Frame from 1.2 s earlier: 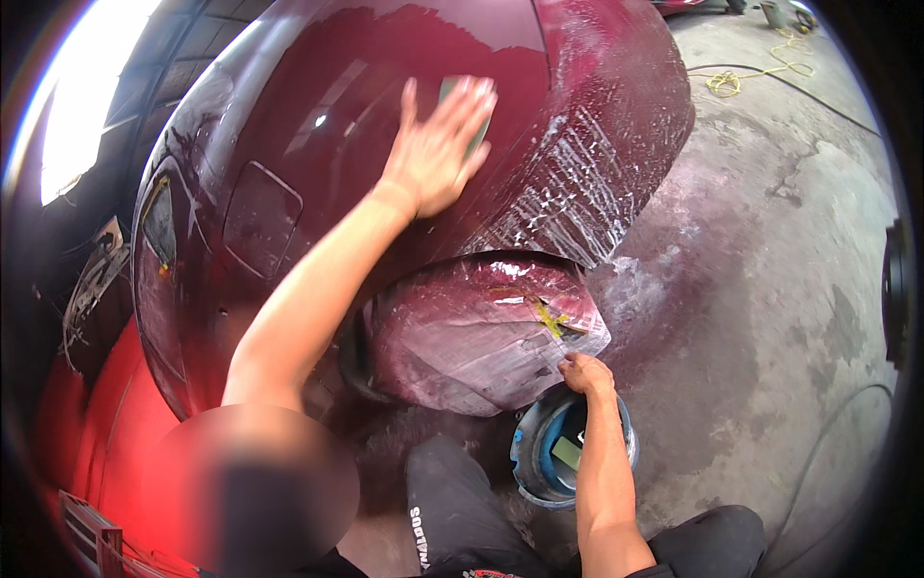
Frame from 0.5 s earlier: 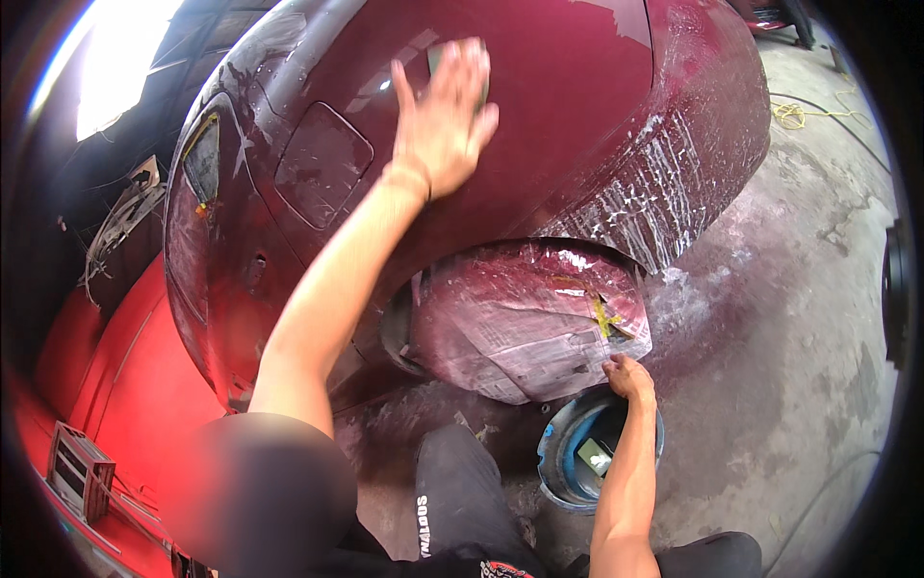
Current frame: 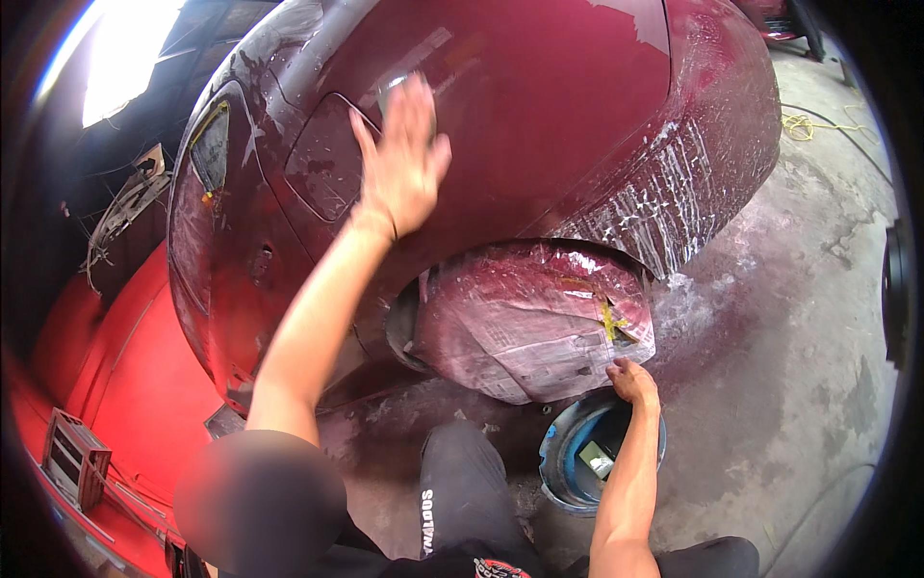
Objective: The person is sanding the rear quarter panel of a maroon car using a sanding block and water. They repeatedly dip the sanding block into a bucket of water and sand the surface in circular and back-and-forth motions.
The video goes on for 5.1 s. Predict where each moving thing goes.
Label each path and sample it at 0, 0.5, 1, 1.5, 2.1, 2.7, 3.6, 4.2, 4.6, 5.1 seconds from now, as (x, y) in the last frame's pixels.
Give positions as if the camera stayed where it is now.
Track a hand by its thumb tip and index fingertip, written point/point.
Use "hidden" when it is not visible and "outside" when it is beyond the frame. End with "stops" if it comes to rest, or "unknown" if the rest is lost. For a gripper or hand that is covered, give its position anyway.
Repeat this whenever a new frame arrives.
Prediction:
green sanding block: (406, 110) (383, 102) (474, 146) (516, 151) (546, 181) (558, 181) (596, 118) (522, 195) (599, 104) (607, 95)
left hand: (441, 146)/(426, 92) (434, 91)/(390, 56) (511, 166)/(500, 110) (543, 181)/(551, 128) (561, 210)/(583, 164) (569, 211)/(592, 167) (598, 156)/(617, 113) (534, 225)/(559, 179) (605, 146)/(623, 103) (610, 139)/(628, 96)

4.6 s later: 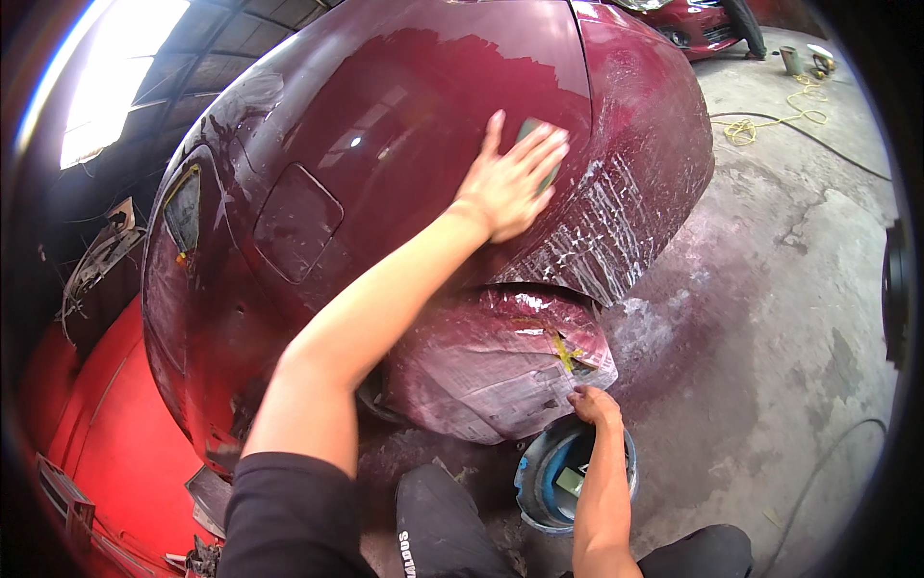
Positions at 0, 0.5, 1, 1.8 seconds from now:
green sanding block: (539, 155) (546, 145) (545, 156) (465, 84)
left hand: (547, 193)/(560, 150) (552, 186)/(565, 143) (549, 195)/(565, 153) (488, 102)/(478, 60)
right hand: (572, 397)/(580, 389) (571, 395)/(578, 390) (570, 396)/(577, 389) (586, 406)/(602, 409)

